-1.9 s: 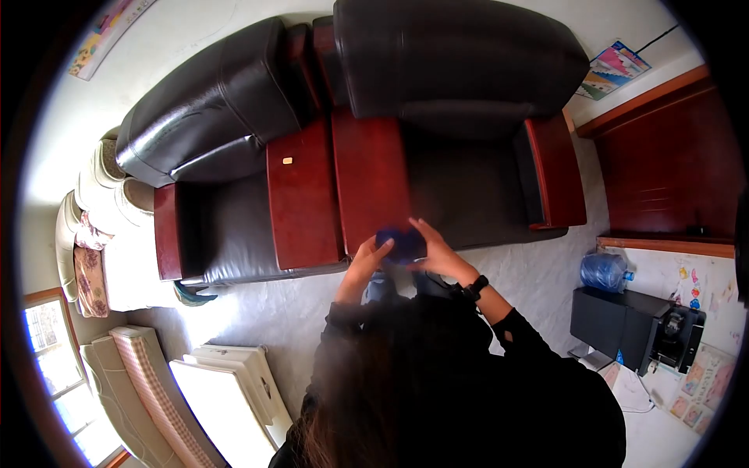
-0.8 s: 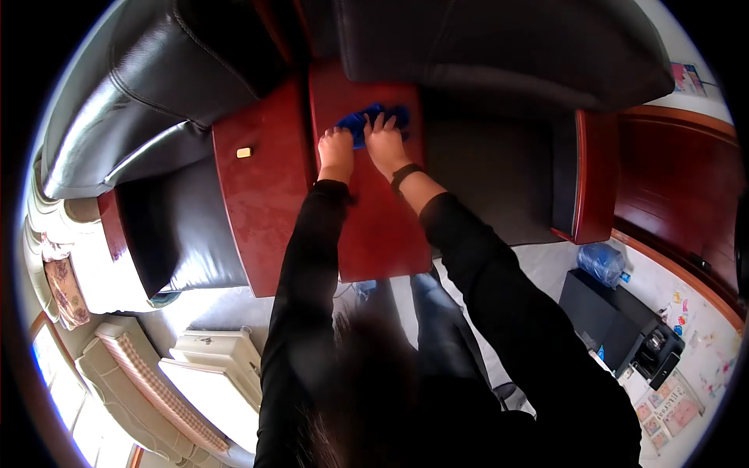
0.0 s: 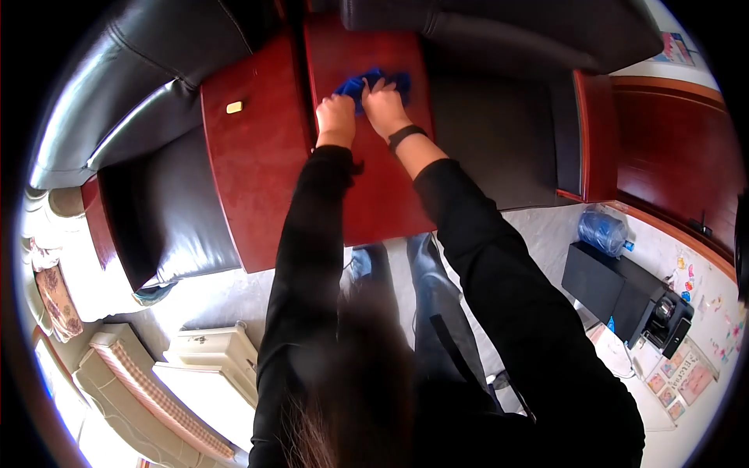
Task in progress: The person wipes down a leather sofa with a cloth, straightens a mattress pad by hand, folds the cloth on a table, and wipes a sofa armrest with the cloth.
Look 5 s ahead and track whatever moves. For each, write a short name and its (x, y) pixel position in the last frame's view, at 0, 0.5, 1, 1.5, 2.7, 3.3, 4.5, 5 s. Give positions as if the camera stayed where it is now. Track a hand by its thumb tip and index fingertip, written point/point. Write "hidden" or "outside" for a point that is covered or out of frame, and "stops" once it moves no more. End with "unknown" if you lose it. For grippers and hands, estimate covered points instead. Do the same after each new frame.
blue cleaning cloth: (370, 87) (389, 187) (435, 293) (414, 235) (350, 186) (426, 281) (243, 222) (247, 227)
left hand: (341, 111)/(341, 108) (357, 212)/(357, 208) (421, 295)/(419, 291) (379, 234)/(387, 224) (333, 218)/(328, 210) (408, 288)/(410, 282) (241, 247)/(234, 232) (252, 252)/(246, 245)
right hand: (373, 96)/(367, 75) (394, 200)/(387, 179) (448, 299)/(445, 292) (433, 253)/(433, 234) (350, 192)/(340, 178) (439, 281)/(431, 271) (257, 218)/(247, 211) (255, 220)/(252, 215)

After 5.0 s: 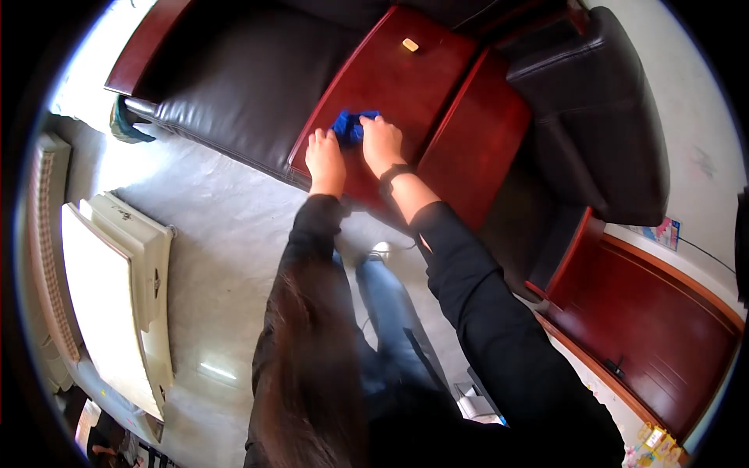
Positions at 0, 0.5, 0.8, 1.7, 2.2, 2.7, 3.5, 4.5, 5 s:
blue cleaning cloth: (352, 126) (390, 258) (438, 325) (422, 380) (457, 454) (510, 440) (418, 467) outside (136, 444)
left hand: (332, 149)/(333, 139) (371, 263)/(372, 261) (418, 319)/(422, 314) (406, 367)/(413, 354) (458, 455)/(463, 449) (519, 441)/(523, 435) outside outside (156, 456)/(130, 447)
right hand: (369, 127)/(364, 122) (410, 253)/(406, 253) (443, 333)/(444, 322) (437, 404)/(445, 392) (448, 457)/(459, 452) (501, 445)/(507, 436) (468, 447)/(471, 439) outside (140, 446)/(130, 429)

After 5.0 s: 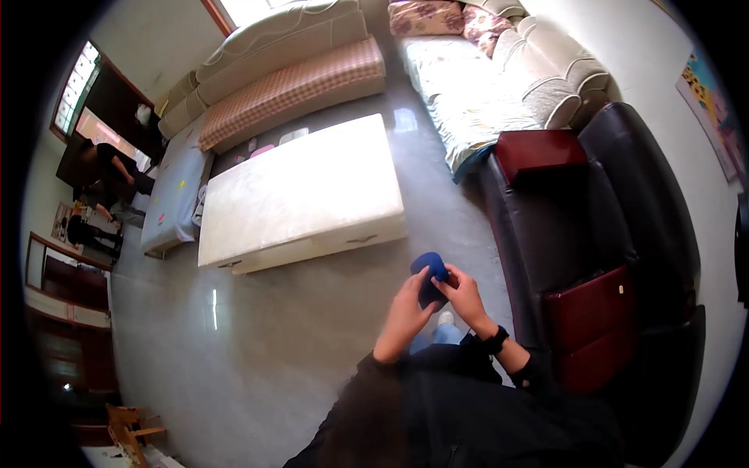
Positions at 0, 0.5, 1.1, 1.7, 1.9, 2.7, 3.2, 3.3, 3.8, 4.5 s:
blue cleaning cloth: (429, 276) (387, 210) (365, 153) (505, 124) (532, 126) (538, 130) (562, 140) (563, 141) (567, 138) (525, 146)
left hand: (435, 301)/(426, 268) (379, 213)/(379, 201) (363, 156)/(366, 156) (497, 119)/(500, 124) (530, 123)/(532, 128) (530, 123)/(537, 124) (551, 141)/(560, 141) (552, 142)/(560, 142) (558, 139)/(565, 140) (518, 148)/(526, 148)
right hand: (434, 282)/(437, 269) (383, 207)/(392, 196) (370, 156)/(371, 144) (514, 122)/(514, 115) (530, 122)/(538, 125) (549, 136)/(551, 134) (561, 145)/(568, 143) (560, 145)/(567, 144) (566, 143)/(572, 142) (523, 152)/(531, 152)

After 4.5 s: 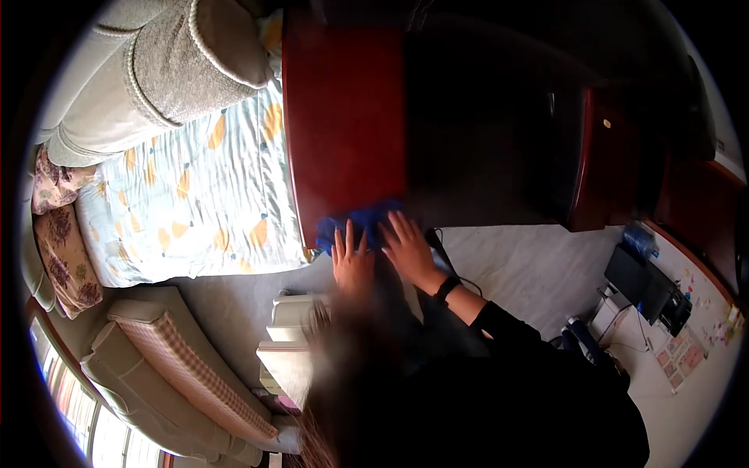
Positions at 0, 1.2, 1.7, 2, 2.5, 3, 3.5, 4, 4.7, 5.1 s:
blue cleaning cloth: (358, 226) (319, 40) (322, 45) (324, 86) (342, 233) (361, 112) (358, 164) (362, 197) (373, 61) (372, 52)
left hand: (369, 251)/(364, 225) (302, 43)/(318, 32) (306, 41)/(321, 27) (300, 99)/(312, 87) (335, 258)/(343, 238) (344, 120)/(362, 102) (344, 189)/(356, 172) (358, 221)/(369, 190) (366, 70)/(385, 46) (370, 57)/(375, 45)
right hand: (385, 249)/(382, 223) (338, 74)/(337, 40) (331, 76)/(332, 41) (331, 117)/(332, 91) (371, 253)/(360, 234) (384, 136)/(379, 115) (387, 194)/(378, 171) (392, 222)/(387, 193) (396, 85)/(403, 49) (395, 69)/(400, 36)

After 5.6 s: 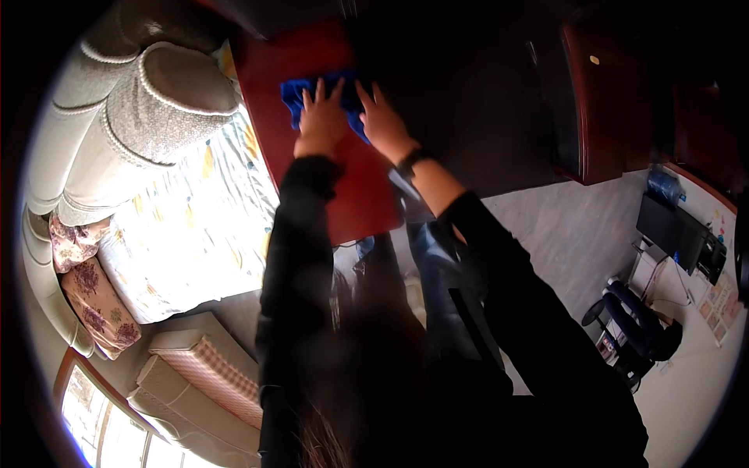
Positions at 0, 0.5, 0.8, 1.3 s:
blue cleaning cloth: (326, 101) (355, 224) (344, 254) (388, 307)
left hand: (336, 111)/(343, 81) (361, 249)/(366, 219) (336, 256)/(339, 236) (367, 305)/(364, 290)
right hand: (362, 116)/(358, 83) (401, 237)/(383, 214) (387, 268)/(370, 252) (418, 309)/(397, 304)

